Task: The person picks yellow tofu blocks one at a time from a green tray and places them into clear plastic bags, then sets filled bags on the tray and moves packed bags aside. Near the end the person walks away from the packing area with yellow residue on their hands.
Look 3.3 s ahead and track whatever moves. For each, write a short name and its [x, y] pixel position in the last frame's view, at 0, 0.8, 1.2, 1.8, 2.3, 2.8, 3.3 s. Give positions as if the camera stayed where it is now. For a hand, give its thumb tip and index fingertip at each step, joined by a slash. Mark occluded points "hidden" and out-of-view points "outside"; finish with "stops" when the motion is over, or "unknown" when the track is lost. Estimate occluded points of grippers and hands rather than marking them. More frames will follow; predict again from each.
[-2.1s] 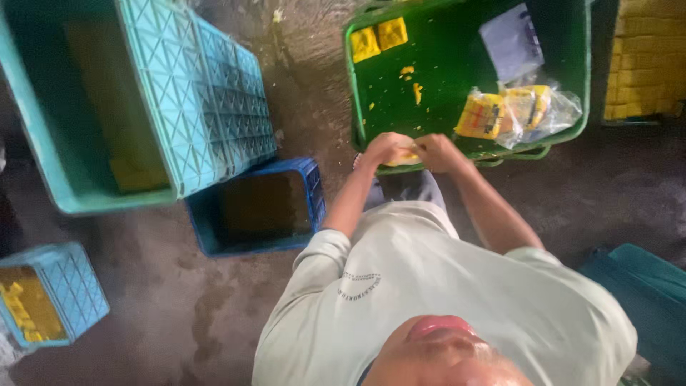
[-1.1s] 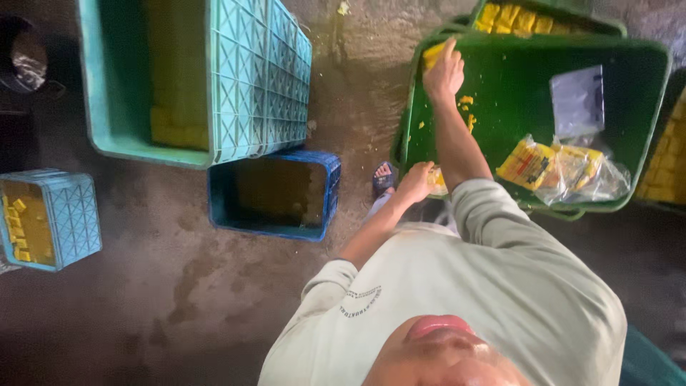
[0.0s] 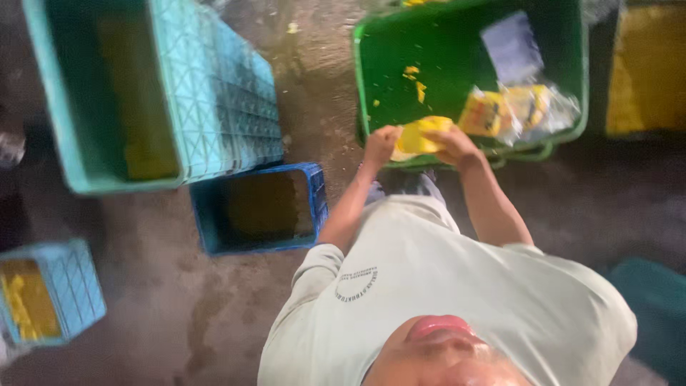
pair of yellow tofu blocks: [424, 134] [397, 138] [415, 133] hidden hidden hidden hidden
clear plastic bag of yellow tofu: [405, 148] [394, 146] [404, 146] [413, 151] [411, 156] [413, 162] [420, 132]
left hand: [402, 125]/[401, 126] [385, 144]/[385, 132] [403, 132]/[399, 118] [419, 131]/[422, 126] [422, 142]/[419, 132] [428, 150]/[426, 140] [433, 130]/[431, 110]
right hand: [419, 124]/[414, 112] [384, 153]/[398, 134] [401, 139]/[417, 123] [408, 142]/[410, 134] [424, 135]/[427, 127] [429, 155]/[427, 148] [479, 90]/[471, 92]

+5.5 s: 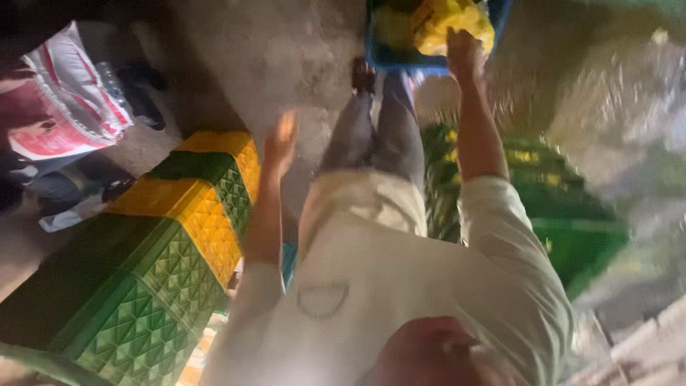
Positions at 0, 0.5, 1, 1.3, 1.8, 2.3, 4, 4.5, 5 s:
left hand: [295, 121]/[292, 113] [315, 205]/[315, 210] [240, 29]/[230, 33] outside outside outside unknown
right hand: [447, 21]/[455, 32] [415, 10]/outside [481, 70]/[487, 71] outside outside unknown

